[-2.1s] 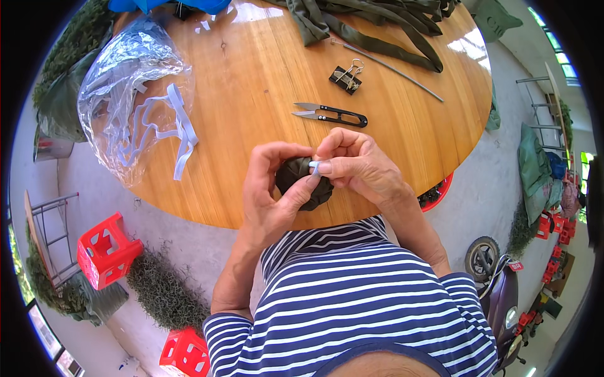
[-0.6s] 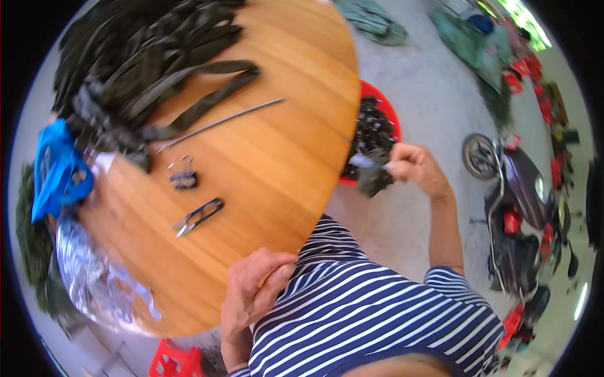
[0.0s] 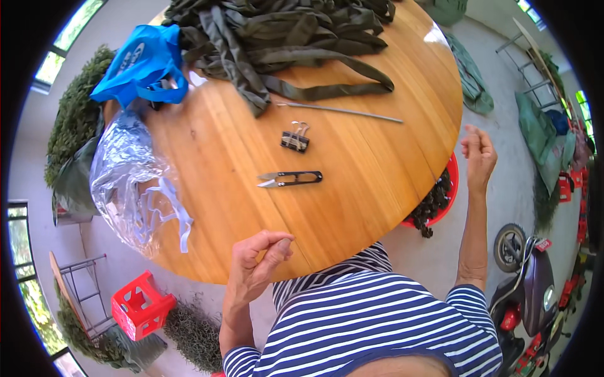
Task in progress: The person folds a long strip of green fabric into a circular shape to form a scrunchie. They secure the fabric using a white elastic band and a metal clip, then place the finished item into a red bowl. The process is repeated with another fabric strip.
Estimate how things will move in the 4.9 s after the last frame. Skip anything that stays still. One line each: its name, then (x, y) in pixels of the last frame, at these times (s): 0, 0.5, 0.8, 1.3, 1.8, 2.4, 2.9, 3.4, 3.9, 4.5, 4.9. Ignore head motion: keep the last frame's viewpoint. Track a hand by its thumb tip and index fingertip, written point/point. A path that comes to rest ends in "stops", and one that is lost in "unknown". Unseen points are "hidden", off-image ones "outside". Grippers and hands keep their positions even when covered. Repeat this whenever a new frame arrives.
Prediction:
thin metal threading rod: (341, 110) (341, 110) (341, 110) (341, 110) (302, 98) (189, 189) (161, 199) (256, 237) (215, 194) (294, 140) (229, 149)
white elastic band: (184, 221) (184, 221) (184, 221) (185, 219) (192, 213) (184, 223) (194, 225) (222, 239) (244, 252) (252, 243) (256, 244)
left hand: (287, 242)/(290, 240) (226, 253)/(231, 251) (193, 242)/(184, 238) (195, 240)/(198, 240) (233, 236)/(230, 220) (153, 247)/(157, 242) (176, 240)/(189, 227) (184, 209)/(206, 197) (226, 204)/(237, 188) (226, 199)/(233, 197) (246, 180)/(254, 182)
right hand: (472, 129)/(464, 128) (297, 125)/(313, 119) (322, 102)/(332, 95) (201, 195)/(214, 185) (316, 95)/(319, 94) (194, 188)/(202, 177) (178, 200)/(182, 192) (258, 238)/(264, 222) (230, 202)/(244, 207) (272, 137)/(279, 123) (284, 114)/(292, 95)

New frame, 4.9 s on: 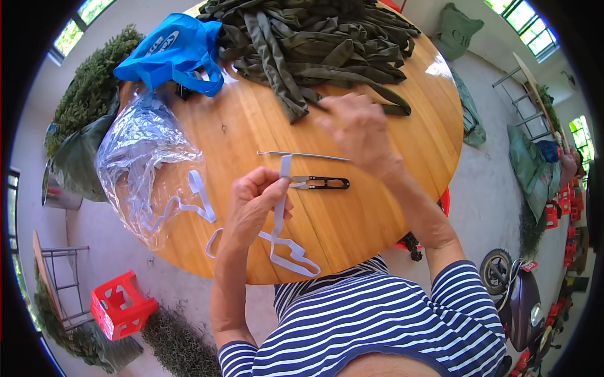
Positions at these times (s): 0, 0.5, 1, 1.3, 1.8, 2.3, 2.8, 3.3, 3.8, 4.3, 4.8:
thin metal threading rod: (307, 156) (307, 156) (307, 156) (307, 156) (307, 156) (307, 156) (307, 156) (268, 142) (174, 206) (193, 313) (243, 266)
black metal binder clip: (345, 141) (335, 149) (330, 156) (335, 146) (325, 166) (378, 122) (399, 116) stops
white elastic band: (281, 242) (289, 233) (286, 235) (271, 232) (262, 249) (274, 220) (297, 180) (284, 178) (284, 178) (318, 169) (329, 160)
left hand: (285, 177)/(288, 181) (327, 149)/(330, 152) (317, 157)/(321, 161) (312, 168)/(311, 175) (309, 182)/(307, 190) (310, 160)/(312, 166) (298, 163)/(298, 146) (198, 191)/(205, 188) (173, 188)/(182, 169) (144, 272)/(147, 247) (243, 235)/(249, 220)
right hand: (320, 124)/(328, 109) (332, 125)/(345, 140) (324, 127)/(336, 154) (332, 115)/(346, 145) (321, 138)/(334, 155) (379, 96)/(389, 117) (398, 100)/(410, 110) (284, 139)/(290, 135) (219, 185)/(212, 175) (240, 227)/(233, 225) (260, 220)/(258, 227)

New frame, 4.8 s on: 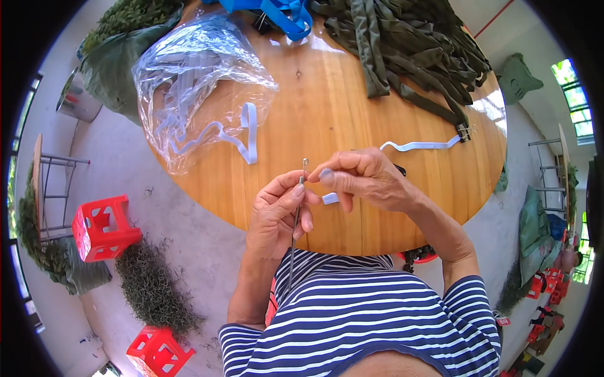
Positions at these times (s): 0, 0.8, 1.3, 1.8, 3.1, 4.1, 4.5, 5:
thin metal threading rod: (296, 219) (322, 180) (331, 184) (327, 206) (341, 201) (354, 210) (361, 236) (374, 214)
white elastic band: (394, 146) (395, 145) (396, 147) (394, 146) (391, 146) (392, 150) (398, 146) (428, 145)
left hand: (294, 186)/(305, 172) (322, 189)/(316, 184) (330, 193)/(324, 188) (325, 180)/(334, 186) (329, 197)/(336, 193) (339, 218)/(343, 213) (337, 239)/(338, 240) (351, 227)/(353, 220)
right hand: (327, 176)/(316, 183) (342, 178)/(332, 166) (345, 180)/(336, 157) (342, 185)/(333, 176) (357, 190)/(355, 198) (352, 224)/(355, 217) (365, 247)/(372, 254) (386, 181)/(382, 165)

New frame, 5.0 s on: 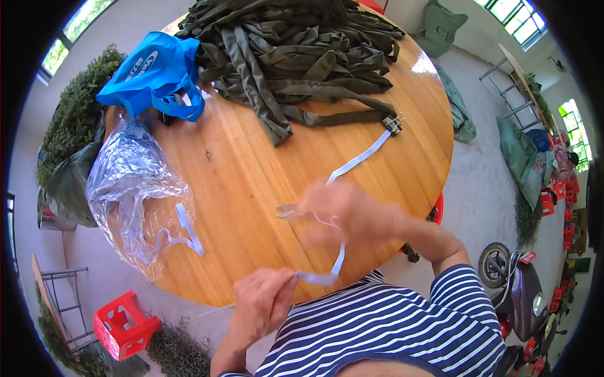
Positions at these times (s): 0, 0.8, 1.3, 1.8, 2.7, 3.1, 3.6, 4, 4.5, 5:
thin metal threading rod: (294, 276) (264, 288) (264, 288) (264, 288) (264, 288) (264, 288) (264, 288) (264, 288) (264, 288) (251, 274)
white elastic band: (335, 177) (331, 226) (331, 226) (331, 226) (331, 226) (331, 226) (331, 226) (331, 226) (331, 226) (336, 205)
long green fabric tube: (261, 99) (240, 213) (240, 190) (241, 171) (256, 188) (255, 197) (260, 203) (259, 204) (242, 202) (218, 197)
left hand: (296, 281)/(294, 276) (226, 189)/(237, 185) (245, 208)/(252, 207) (195, 172)/(201, 153) (263, 193)/(247, 199) (234, 175)/(230, 165) (220, 176)/(235, 177) (214, 172)/(228, 174) (201, 145)/(210, 137) (162, 183)/(163, 171)
right hand: (306, 233)/(300, 216) (299, 273)/(295, 267) (232, 103)/(226, 96) (211, 89)/(218, 81) (238, 123)/(233, 133) (232, 133)/(224, 146) (238, 150)/(235, 158) (241, 163)/(238, 170) (222, 151)/(224, 157) (298, 255)/(300, 247)

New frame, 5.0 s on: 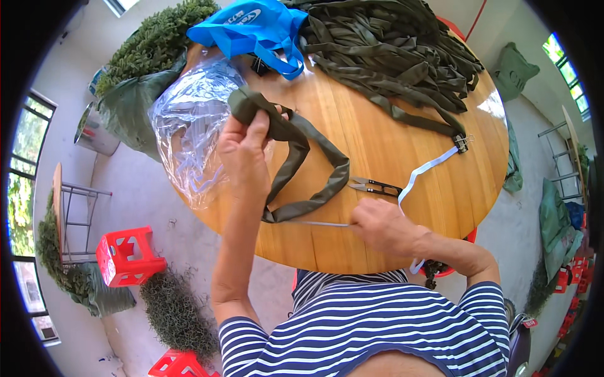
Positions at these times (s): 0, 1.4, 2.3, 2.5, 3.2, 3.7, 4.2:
thin metal threading rod: (319, 223) (378, 193) (394, 198) (397, 202) hidden hidden hidden
white elastic band: (406, 190) (417, 236) (406, 241) (406, 247) (415, 241) (407, 249) (405, 242)
long green fabric tube: (296, 151) (339, 174) (353, 169) (350, 177) (347, 149) (333, 160) (327, 159)
left hand: (263, 110)/(267, 101) (315, 148)/(323, 138) (344, 171)/(352, 164) (334, 165)/(344, 159) (290, 90)/(312, 89) (351, 174)/(361, 171) (335, 163)/(349, 164)
right hand: (354, 228)/(359, 221) (383, 195)/(369, 175) (386, 201)/(379, 183) (383, 207)/(377, 188) (402, 207)/(396, 181) (384, 208)/(378, 185) (383, 201)/(370, 186)

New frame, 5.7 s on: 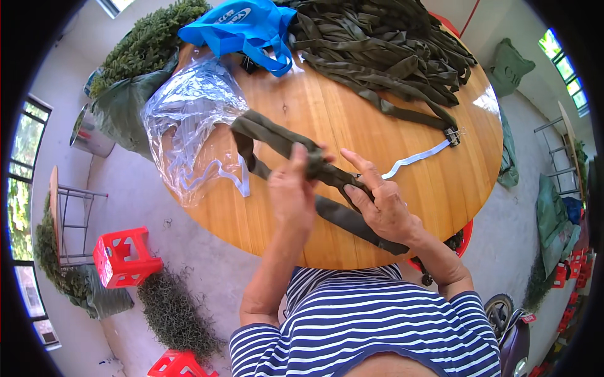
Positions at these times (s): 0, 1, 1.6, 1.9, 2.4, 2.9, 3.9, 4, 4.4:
white elastic band: (401, 164) (388, 176) (394, 170) (390, 173) (379, 169) (377, 154) (418, 153) stops
long green fabric tube: (297, 151) (303, 178) (324, 176) (329, 182) (332, 197) (337, 196) (327, 210) (309, 212) (291, 199)
left hand: (299, 146)/(314, 149) (273, 148)/(283, 147) (315, 170)/(327, 179) (318, 175)/(327, 177) (268, 157)/(294, 156) (303, 174)/(311, 165) (305, 168)/(325, 163) (301, 167)/(326, 165) (286, 158)/(302, 157)
right hand: (351, 192)/(347, 151) (380, 244)/(380, 236) (365, 200)/(357, 184) (364, 215)/(359, 197) (384, 227)/(370, 207) (402, 234)/(385, 216) (322, 157)/(323, 119) (325, 139)/(312, 129) (339, 100)/(343, 98)

